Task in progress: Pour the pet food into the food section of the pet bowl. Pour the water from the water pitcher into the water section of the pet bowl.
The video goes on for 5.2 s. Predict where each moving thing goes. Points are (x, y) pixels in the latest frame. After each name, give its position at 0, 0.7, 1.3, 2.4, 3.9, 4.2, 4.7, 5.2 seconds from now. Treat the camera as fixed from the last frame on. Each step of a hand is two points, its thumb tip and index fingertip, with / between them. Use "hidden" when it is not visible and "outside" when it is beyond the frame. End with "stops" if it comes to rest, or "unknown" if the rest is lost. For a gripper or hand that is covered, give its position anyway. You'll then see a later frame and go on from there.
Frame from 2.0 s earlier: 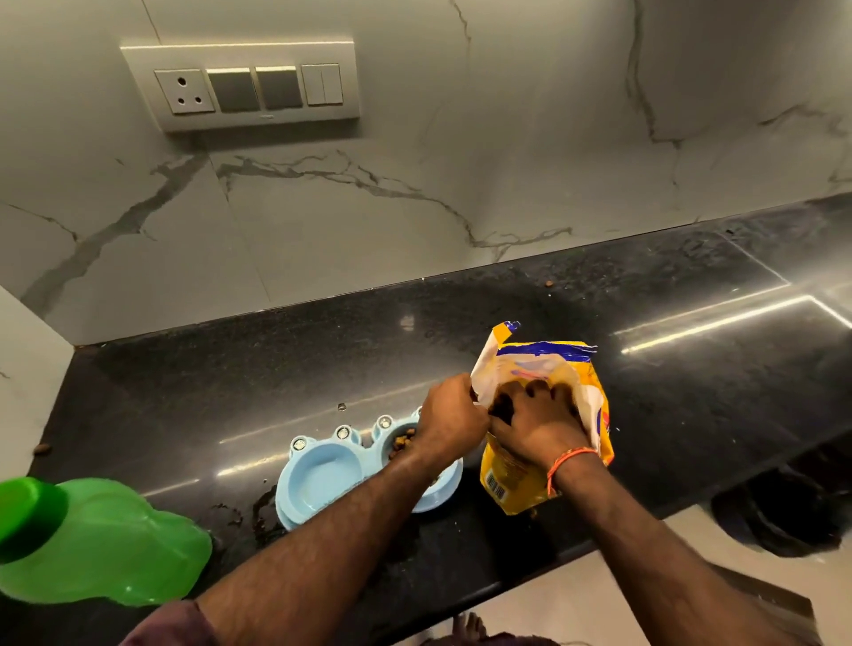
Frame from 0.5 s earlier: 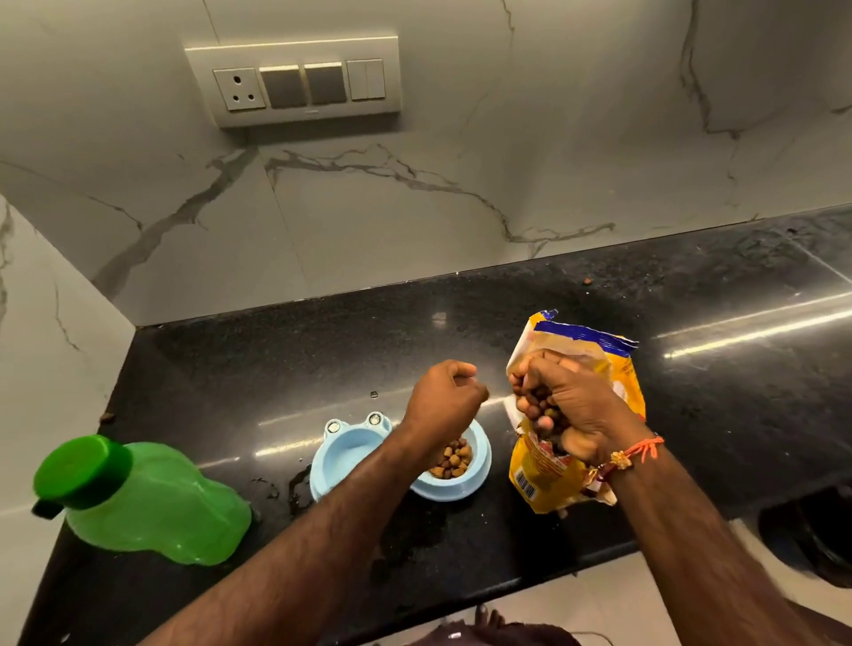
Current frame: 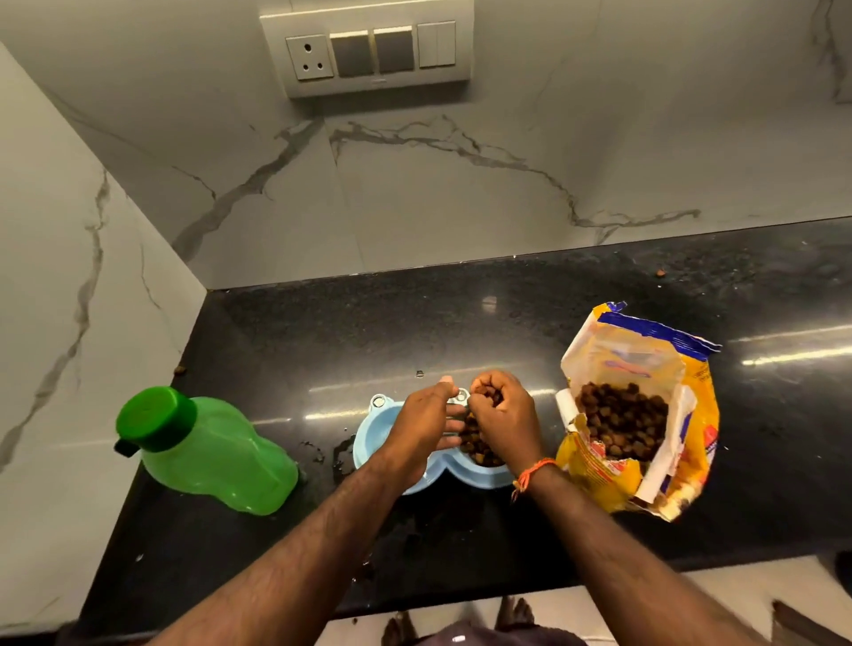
green plastic water bottle: (220, 457) (220, 457) (220, 457) (221, 455) (260, 459) (265, 456) (296, 443) (339, 446)
green bottle cap: (154, 418) (154, 418) (154, 418) hidden (156, 393) (142, 397) (164, 373) (210, 366)
handful of brown kibble: (487, 397) (476, 435) (469, 436) hidden hidden hidden hidden hidden
left hand: (448, 380)/(465, 398) (458, 378)/(472, 411) (452, 389)/(459, 415) (189, 391)/(177, 357) (162, 424)/(211, 364) (155, 331)/(113, 382) (197, 366)/(179, 375) (240, 380)/(239, 341)
right hand: (476, 397)/(474, 398) (465, 434)/(455, 412) (484, 427)/(464, 436) (194, 502)/(195, 375) (145, 487)/(173, 367) (159, 490)/(177, 360) (192, 481)/(193, 356) (242, 471)/(252, 349)

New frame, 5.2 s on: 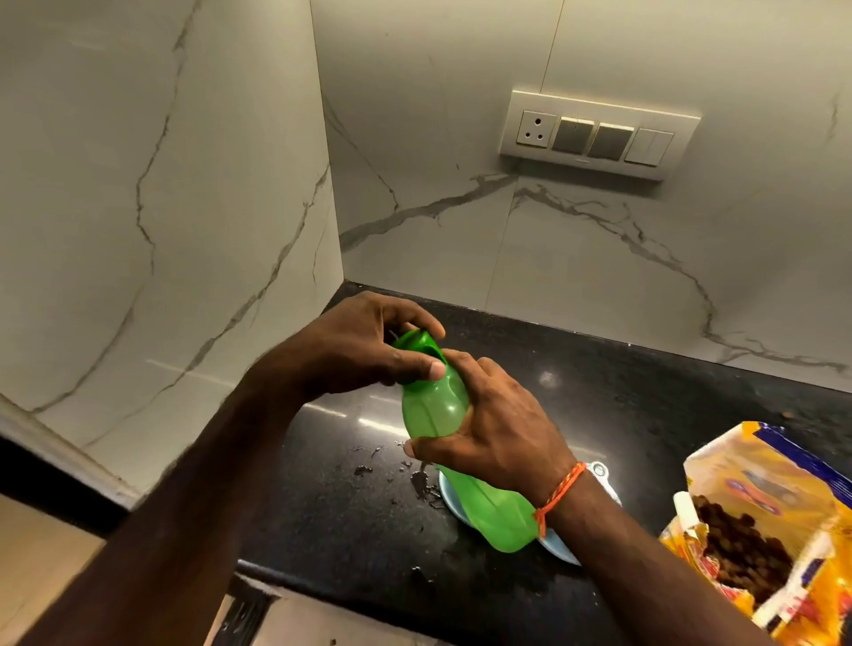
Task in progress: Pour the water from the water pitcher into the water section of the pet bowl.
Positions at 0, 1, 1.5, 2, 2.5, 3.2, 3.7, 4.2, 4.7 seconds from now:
green plastic water bottle: (463, 458) (607, 574) (622, 592) (631, 600) (636, 606) (645, 604) (654, 603) stops
green bottle cap: (418, 349) (451, 407) (460, 415) (456, 417) stops
left hand: (440, 369)/(442, 337) (469, 396)/(451, 392) (478, 404)/(458, 400) stops
right hand: (411, 446)/(438, 347) (516, 529)/(536, 445) (525, 547)/(551, 459) (530, 554)/(551, 466) (532, 556)/(551, 465) (537, 555)/(553, 457) (541, 557)/(557, 457) stops

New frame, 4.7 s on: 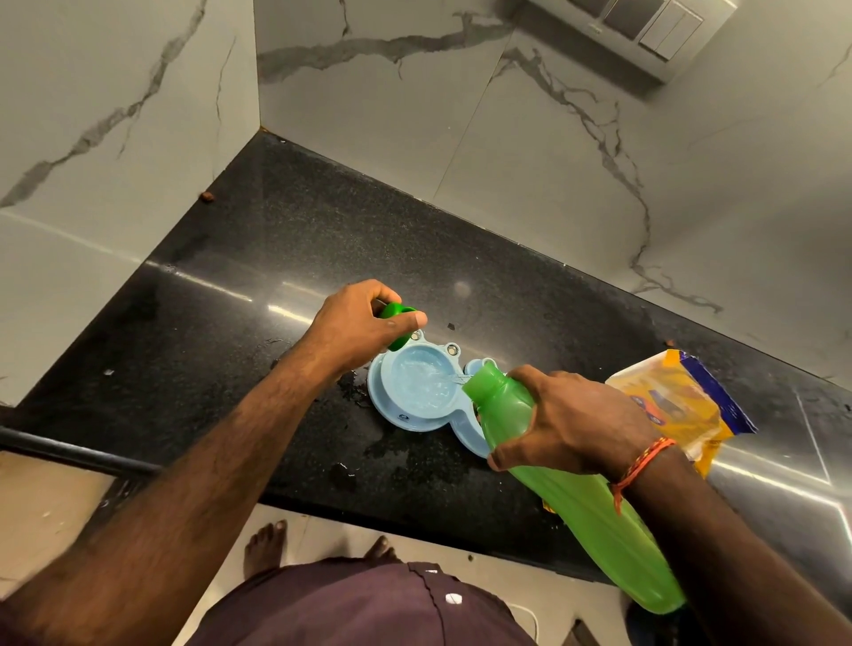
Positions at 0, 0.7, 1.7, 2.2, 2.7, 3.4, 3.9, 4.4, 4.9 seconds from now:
green plastic water bottle: (568, 495) (522, 461) (419, 351) (412, 329) (401, 318) (383, 303) (355, 313) (318, 296) (318, 289)
green bottle cap: (398, 322) (417, 305) (409, 247) (418, 213) (408, 206) (433, 223) (372, 223) (325, 220) (315, 216)
left hand: (425, 313)/(400, 304) (449, 295)/(423, 289) (406, 281)/(461, 266) (444, 251)/(488, 214) (485, 253)/(482, 169) (420, 239)/(454, 198) (384, 280)/(425, 210) (328, 258)/(370, 210) (494, 283)/(495, 218)
right hand: (482, 462)/(505, 367) (458, 432)/(490, 343) (372, 334)/(425, 231) (364, 305)/(427, 202) (363, 299)/(421, 204) (352, 298)/(436, 196) (318, 318)/(372, 216) (438, 329)/(490, 252) (558, 374)/(570, 352)

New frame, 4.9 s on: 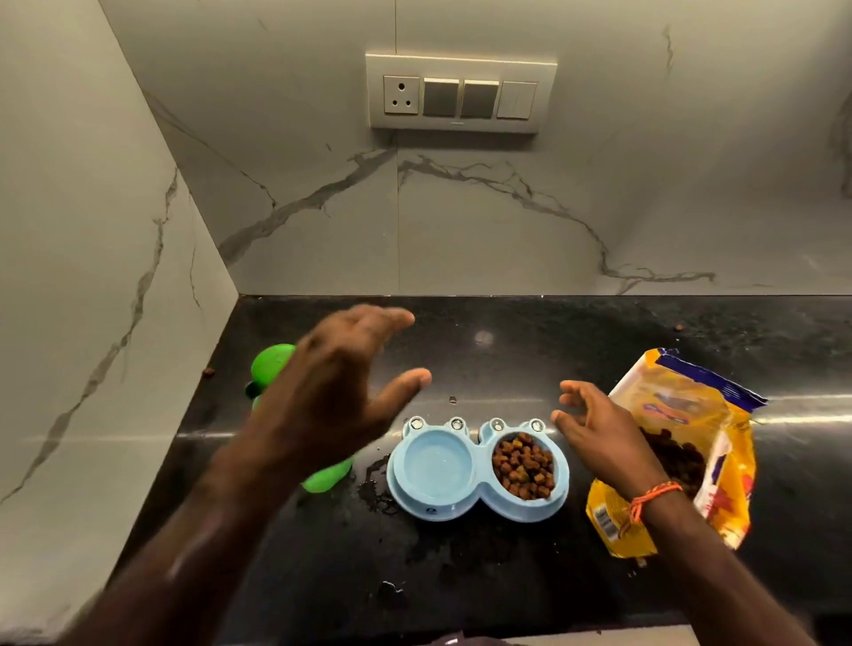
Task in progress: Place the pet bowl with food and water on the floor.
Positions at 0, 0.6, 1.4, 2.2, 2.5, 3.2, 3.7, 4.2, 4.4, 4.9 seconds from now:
light blue double pet bowl: (478, 470) (478, 470) (478, 470) (478, 470) (474, 464) (452, 515) outside outside hidden hidden
left hand: (425, 375)/(408, 318) (397, 453)/(394, 476) (402, 459)/(401, 476) (407, 470)/(419, 446) (398, 468)/(408, 446) (322, 556)/(345, 530) outside unknown
right hand: (554, 413)/(560, 386) (555, 459)/(558, 473) (563, 451)/(565, 452) (559, 444)/(563, 447) (558, 435)/(560, 442) (541, 442)/(549, 443) (437, 555)/(439, 549) outside outside unknown

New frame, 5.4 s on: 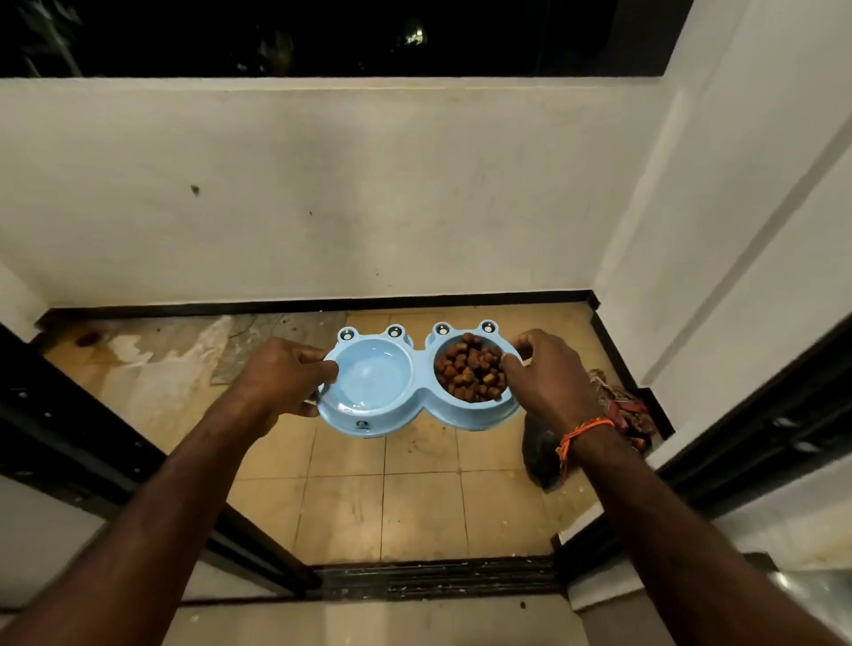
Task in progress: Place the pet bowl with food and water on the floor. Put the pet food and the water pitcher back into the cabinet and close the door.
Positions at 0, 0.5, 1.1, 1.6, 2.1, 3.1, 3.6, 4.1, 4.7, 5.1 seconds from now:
light blue double pet bowl: (421, 377) (405, 309) (414, 274) (412, 301) (413, 347) (418, 373) (424, 348) (424, 348) (424, 348) hidden
left hand: (328, 375)/(341, 369) (341, 308)/(349, 302) (367, 276)/(375, 268) (379, 303)/(382, 296) (389, 348)/(386, 345) (396, 375)/(395, 375) (407, 340)/(390, 336) (436, 233)/(415, 236) (517, 102)/(512, 81) (599, 72)/(628, 41)
right hand: (507, 350)/(509, 349) (467, 296)/(469, 292) (458, 273)/(459, 268) (444, 301)/(446, 297) (437, 345)/(440, 343) (438, 371)/(441, 371) (435, 347)/(442, 337) (449, 258)/(463, 242) (550, 129)/(587, 102) (644, 119)/(714, 78)

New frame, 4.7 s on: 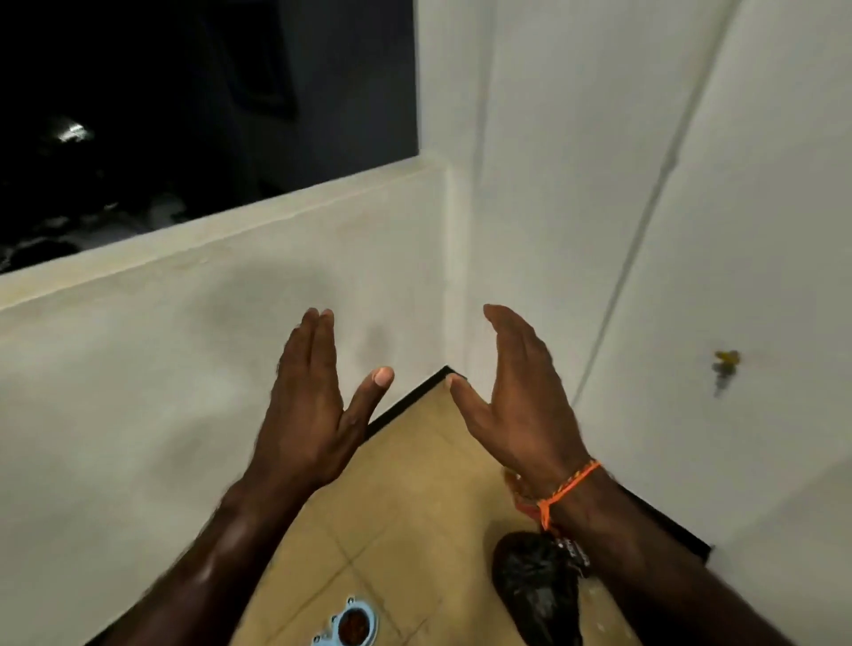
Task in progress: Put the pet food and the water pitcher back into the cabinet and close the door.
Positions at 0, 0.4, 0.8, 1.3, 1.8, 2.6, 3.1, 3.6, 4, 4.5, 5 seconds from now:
left hand: (378, 369)/(324, 306) (707, 389)/(618, 248) unknown
right hand: (455, 374)/(490, 307) (850, 456)/outside unknown

